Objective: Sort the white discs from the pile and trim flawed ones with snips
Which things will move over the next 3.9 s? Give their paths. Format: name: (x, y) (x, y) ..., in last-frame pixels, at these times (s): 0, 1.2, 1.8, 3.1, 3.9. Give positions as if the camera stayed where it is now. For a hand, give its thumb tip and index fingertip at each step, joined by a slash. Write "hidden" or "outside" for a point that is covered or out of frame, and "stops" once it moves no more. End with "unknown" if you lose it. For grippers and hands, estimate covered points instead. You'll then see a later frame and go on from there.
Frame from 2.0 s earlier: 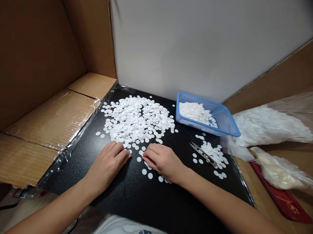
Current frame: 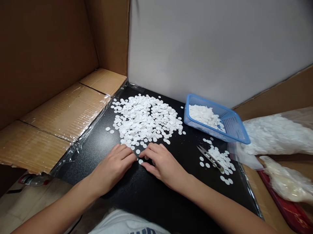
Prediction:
left hand: (134, 160)/(136, 165) (132, 176)/(144, 168) (123, 148)/(128, 147) (139, 163)/(146, 160) (132, 151)/(137, 150)
right hand: (143, 163)/(141, 161) (151, 156)/(149, 161) (150, 143)/(146, 145) (147, 142)/(149, 143) (148, 149)/(149, 153)

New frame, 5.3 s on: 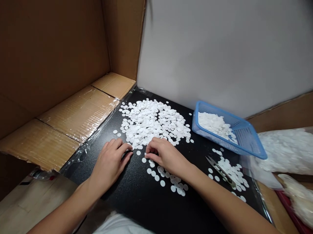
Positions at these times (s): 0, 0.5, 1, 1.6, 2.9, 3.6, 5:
left hand: (131, 152)/(132, 152) (131, 150)/(131, 151) (134, 154)/(133, 154) (135, 157)/(133, 163) (135, 166)/(138, 160) (128, 149)/(128, 152) (127, 147)/(128, 145)
right hand: (145, 156)/(148, 156) (140, 149)/(140, 149) (144, 148)/(141, 149) (140, 151)/(141, 152) (140, 146)/(141, 148) (134, 146)/(138, 149) (142, 150)/(141, 152)

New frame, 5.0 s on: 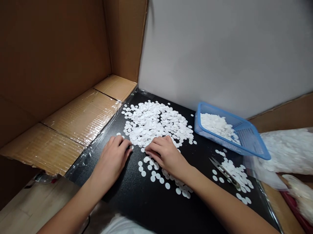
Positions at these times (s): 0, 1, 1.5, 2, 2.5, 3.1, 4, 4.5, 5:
handful of white discs: (161, 175) (161, 175) (161, 175) (161, 175) (167, 168) (168, 172) (159, 170) (153, 161) (199, 130)
left hand: (131, 149)/(132, 148) (138, 152)/(139, 155) (135, 158)/(140, 158) (133, 152)/(135, 152) (156, 184)/(157, 156) (168, 167)/(178, 153) (162, 164)/(158, 148) (159, 168)/(156, 149) (158, 171)/(165, 155)
right hand: (146, 152)/(145, 154) (158, 156)/(161, 162) (160, 153)/(158, 156) (149, 149)/(148, 149) (178, 183)/(178, 163) (161, 189)/(179, 150) (151, 175)/(155, 153) (147, 161)/(149, 157) (202, 114)/(200, 133)

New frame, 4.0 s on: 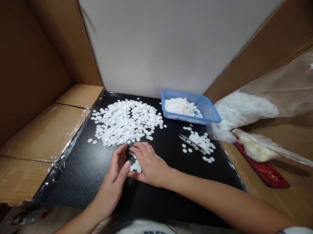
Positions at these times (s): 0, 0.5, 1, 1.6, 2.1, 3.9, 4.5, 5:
handful of white discs: (136, 165) (133, 159) (160, 119) (180, 110) hidden hidden hidden hidden
small bunch of white discs: hidden hidden (148, 156) (148, 156) (147, 155) (163, 152) (183, 107) hidden
left hand: (128, 159)/(127, 146) (126, 163)/(126, 147) (131, 167)/(135, 150) (130, 167)/(134, 149) outside (142, 197)/(159, 186) (129, 146)/(125, 123) (131, 168)/(131, 141)
right hand: (127, 173)/(128, 151) (123, 161)/(125, 157) (154, 105)/(158, 122) (171, 112)/(167, 113) (138, 166)/(142, 146) (158, 159)/(159, 164) (176, 104)/(176, 109) (134, 158)/(128, 141)

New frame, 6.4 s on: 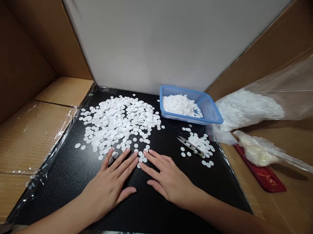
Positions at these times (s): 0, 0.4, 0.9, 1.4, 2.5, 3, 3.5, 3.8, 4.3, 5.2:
left hand: (137, 186)/(143, 160) (130, 163)/(136, 154) (136, 146)/(135, 151) (136, 153)/(134, 159) (131, 158)/(129, 157) (130, 153)/(129, 155) (112, 157)/(114, 159) (115, 182)/(123, 177) (145, 198)/(148, 156) (147, 177)/(147, 142)
right hand: (149, 179)/(140, 165) (152, 178)/(144, 166) (141, 152)/(141, 153) (155, 159)/(153, 161) (153, 152)/(150, 152) (146, 147)/(147, 148) (144, 161)/(141, 161) (153, 147)/(146, 139) (153, 145)/(146, 142) (155, 159)/(142, 153)

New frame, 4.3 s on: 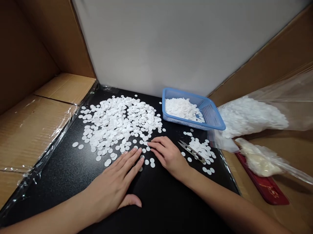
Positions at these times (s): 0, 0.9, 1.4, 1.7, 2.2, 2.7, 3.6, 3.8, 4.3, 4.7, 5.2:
large pile of white discs: (119, 124) (119, 120) (120, 119) (119, 116) stops
left hand: (142, 204)/(148, 160) (146, 182)/(147, 145) (141, 177)/(147, 146) (140, 187)/(145, 154) (137, 147)/(140, 147) (138, 134)/(139, 138) (135, 143)/(140, 150) (136, 139)/(139, 141) (136, 142)/(141, 140) (131, 138)/(137, 137) (132, 143)/(133, 147)
right hand: (153, 148)/(146, 145) (154, 163)/(142, 156) (158, 153)/(150, 148) (153, 149)/(144, 146) (145, 144)/(146, 145) (145, 142)/(144, 147) (145, 140)/(143, 142) (147, 137)/(144, 138) (152, 147)/(149, 149) (156, 152)/(154, 155) (153, 142)/(148, 143)

